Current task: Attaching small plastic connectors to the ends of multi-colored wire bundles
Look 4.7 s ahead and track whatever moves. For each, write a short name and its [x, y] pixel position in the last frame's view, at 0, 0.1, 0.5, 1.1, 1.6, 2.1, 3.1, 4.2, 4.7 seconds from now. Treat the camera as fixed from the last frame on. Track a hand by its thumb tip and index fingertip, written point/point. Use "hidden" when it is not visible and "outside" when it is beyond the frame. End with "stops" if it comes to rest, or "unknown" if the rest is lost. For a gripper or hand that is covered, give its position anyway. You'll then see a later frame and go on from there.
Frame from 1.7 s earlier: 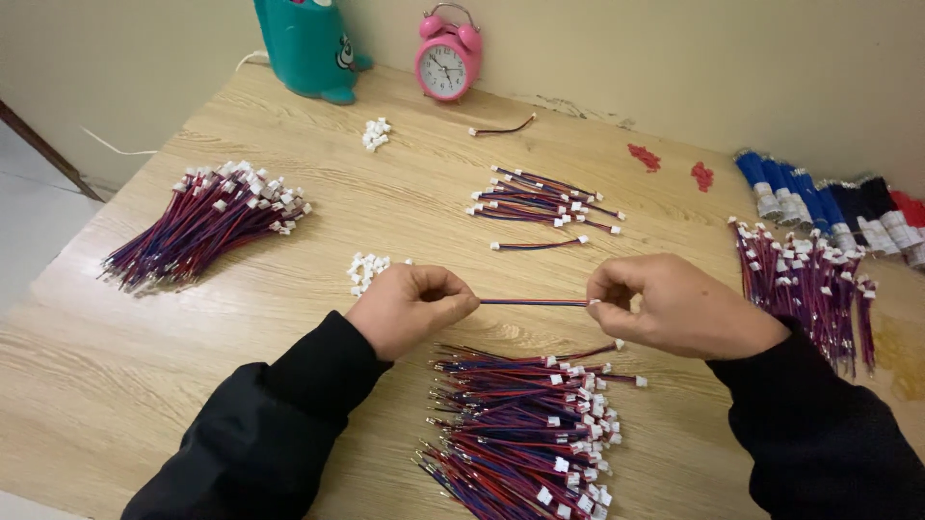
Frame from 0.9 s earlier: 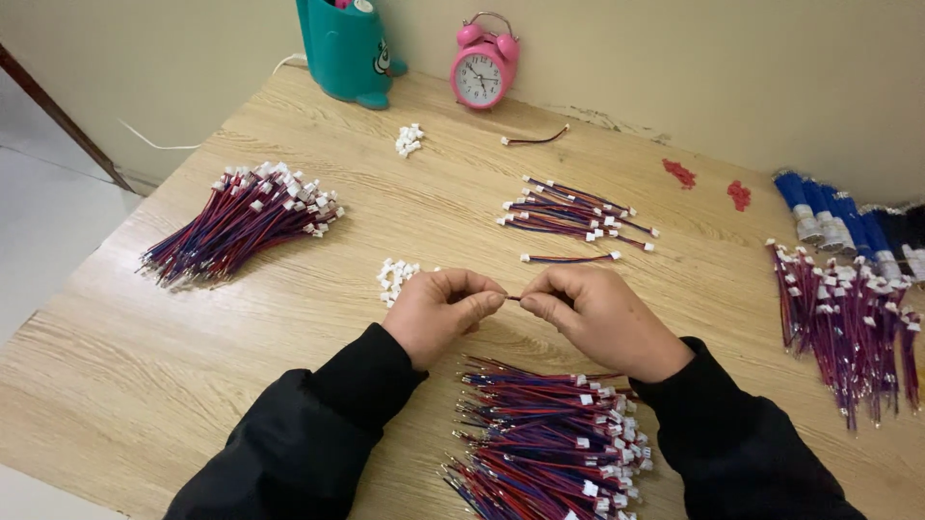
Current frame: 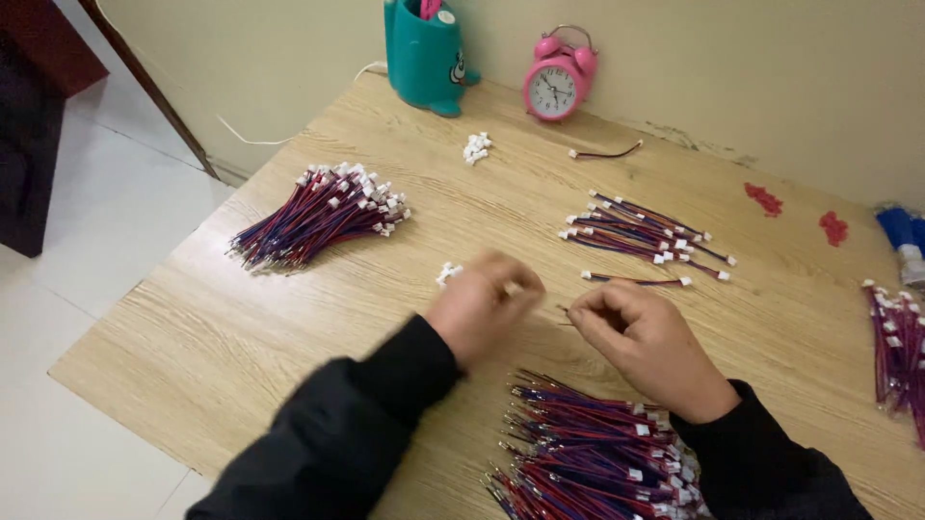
left hand: [540, 295]/[539, 284] [488, 266]/[492, 251] [501, 284]/[489, 272] [495, 285]/[493, 275] [547, 293]/[558, 283] [553, 302]/[558, 295] stops

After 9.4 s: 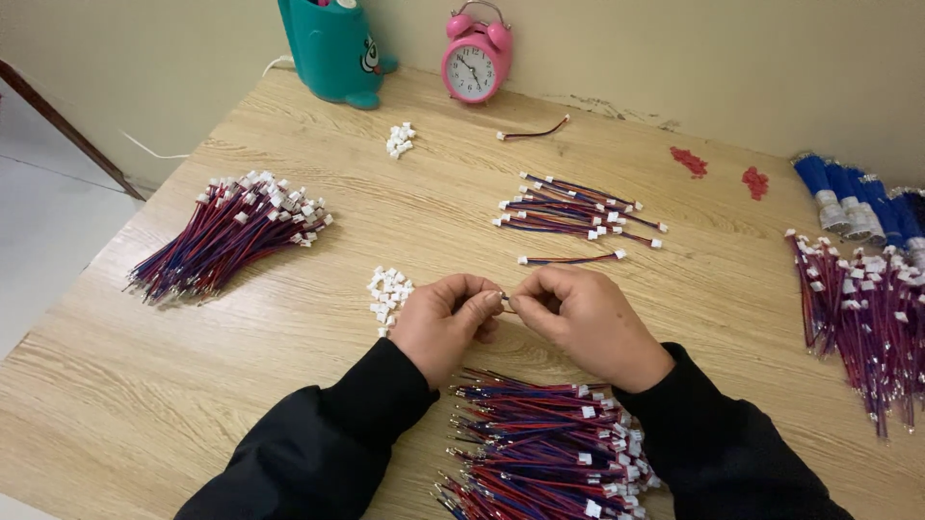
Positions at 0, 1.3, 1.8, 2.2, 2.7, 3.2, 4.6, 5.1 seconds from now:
red and blue wire bundle: [552, 303] [542, 290] [539, 289] [540, 288] [541, 289] [540, 291] [573, 252] [573, 252]
small white plastic connector: [503, 296] [495, 284] [491, 288] [492, 289] [495, 291] [497, 293] [525, 247] [525, 247]
red and blue wire bundle: hidden hidden hidden hidden hidden hidden [546, 386] [551, 367]
left hand: [496, 296]/[500, 295] [488, 281]/[492, 287] [486, 285]/[487, 270] [487, 286]/[490, 270] [490, 290]/[493, 272] [494, 290]/[497, 273] [557, 394]/[554, 381] [552, 370]/[550, 361]
right hand: [514, 304]/[515, 304] [509, 302]/[514, 301] [509, 297]/[519, 301] [520, 290]/[524, 300] [519, 291]/[525, 300] [511, 289]/[516, 300] [578, 388]/[579, 387] [572, 373]/[570, 370]

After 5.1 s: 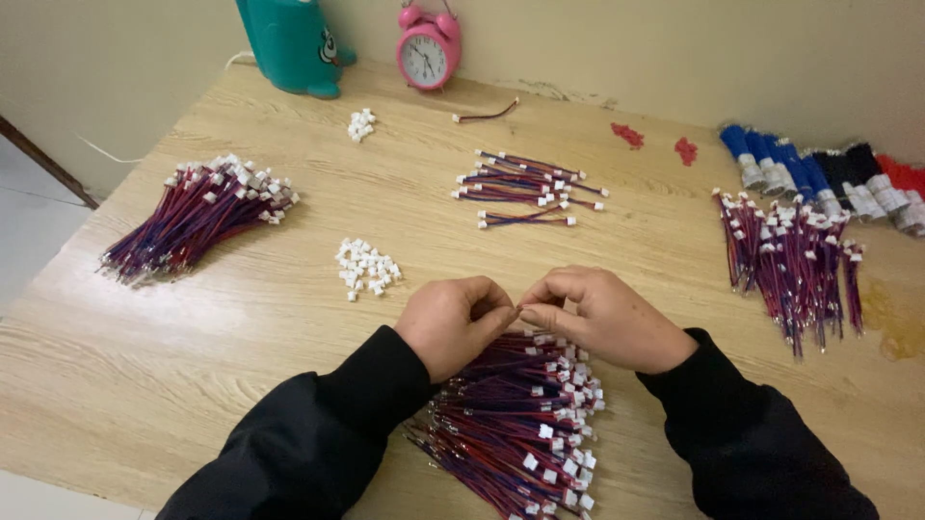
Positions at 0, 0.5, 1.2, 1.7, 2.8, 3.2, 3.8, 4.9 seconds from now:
red and blue wire bundle: [506, 311] [511, 274] [492, 261] [480, 258] [505, 260] [501, 260] [505, 260] [507, 264]
small white plastic connector: hidden hidden hidden hidden hidden [423, 250] [461, 263] [455, 259]
left hand: [507, 315]/[507, 310] [449, 284]/[454, 283] [452, 267]/[454, 263] [442, 258]/[445, 256] [405, 291]/[401, 270] [424, 253]/[426, 241] [455, 262]/[459, 257] [449, 255]/[458, 251]
right hand: [523, 311]/[522, 311] [569, 273]/[567, 276] [468, 256]/[466, 263] [470, 253]/[461, 240] [472, 258]/[467, 260] [467, 258]/[463, 261] [474, 260]/[471, 263] [474, 258]/[473, 266]

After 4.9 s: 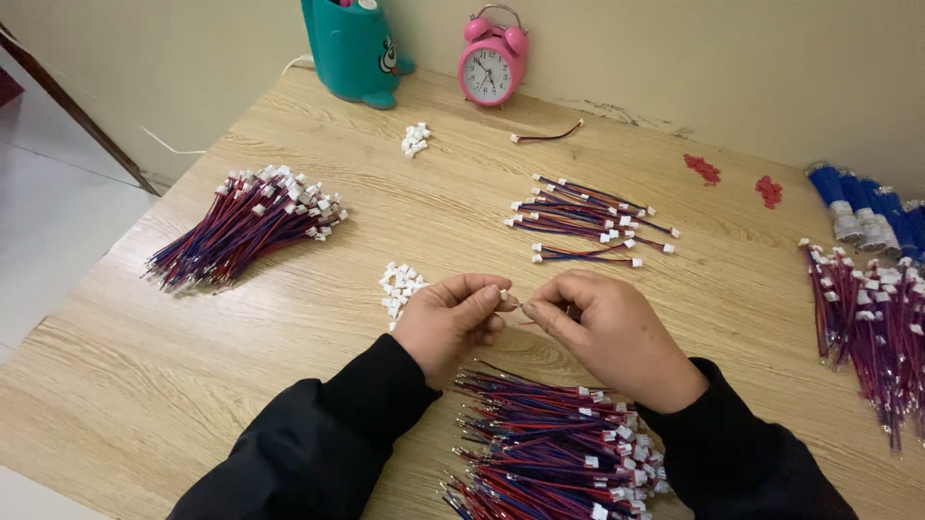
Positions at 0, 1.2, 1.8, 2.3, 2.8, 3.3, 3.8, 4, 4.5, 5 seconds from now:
small white plastic connector: [504, 295] [513, 307] [514, 308] [512, 304] [512, 304] [512, 300] [513, 300] [514, 300] [529, 297] [527, 298]
left hand: [500, 291]/[509, 285] [506, 300]/[515, 298] [512, 305]/[516, 300] [504, 298]/[507, 298] [506, 298]/[507, 299] [507, 296]/[511, 298] [508, 295]/[512, 297] [508, 296]/[509, 289] [522, 297]/[522, 292] [521, 299]/[523, 294]

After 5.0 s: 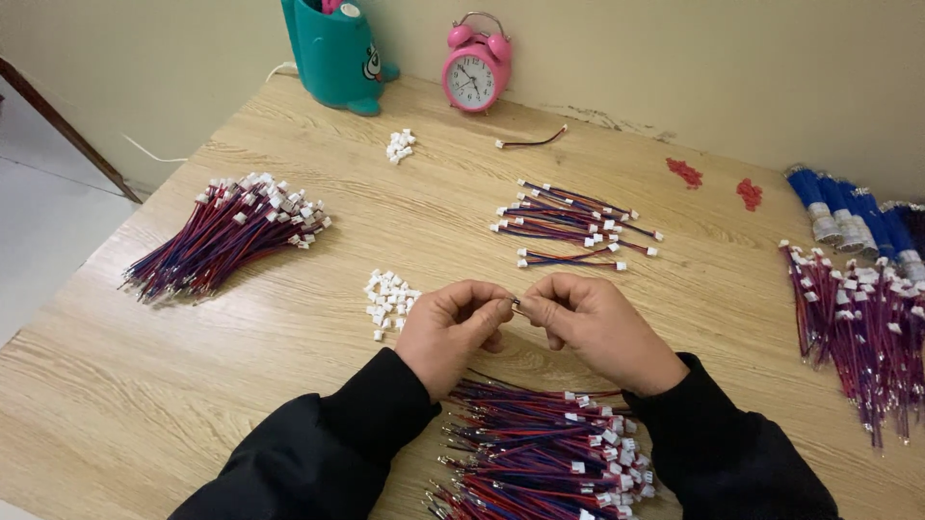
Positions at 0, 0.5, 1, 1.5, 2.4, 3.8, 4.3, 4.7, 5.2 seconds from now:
red and blue wire bundle: [561, 306] [561, 306] [567, 300] [559, 312] [560, 314] [557, 315] [555, 315] [548, 306] [542, 299]
small white plastic connector: [513, 303] [510, 301] [495, 300] [503, 302] [505, 306] [506, 307] [506, 307] [499, 294] [496, 295]
left hand: [507, 304]/[509, 299] [501, 304]/[507, 298] [488, 297]/[494, 290] [495, 298]/[504, 292] [496, 302]/[503, 297] [501, 303]/[507, 296] [499, 304]/[506, 297] [490, 292]/[499, 288] [487, 294]/[491, 280]
right hand: [526, 301]/[523, 310] [525, 300]/[524, 309] [534, 290]/[530, 300] [526, 304]/[524, 313] [526, 309]/[519, 314] [524, 315]/[523, 316] [521, 311]/[516, 312] [514, 317]/[511, 319] [519, 304]/[521, 306]

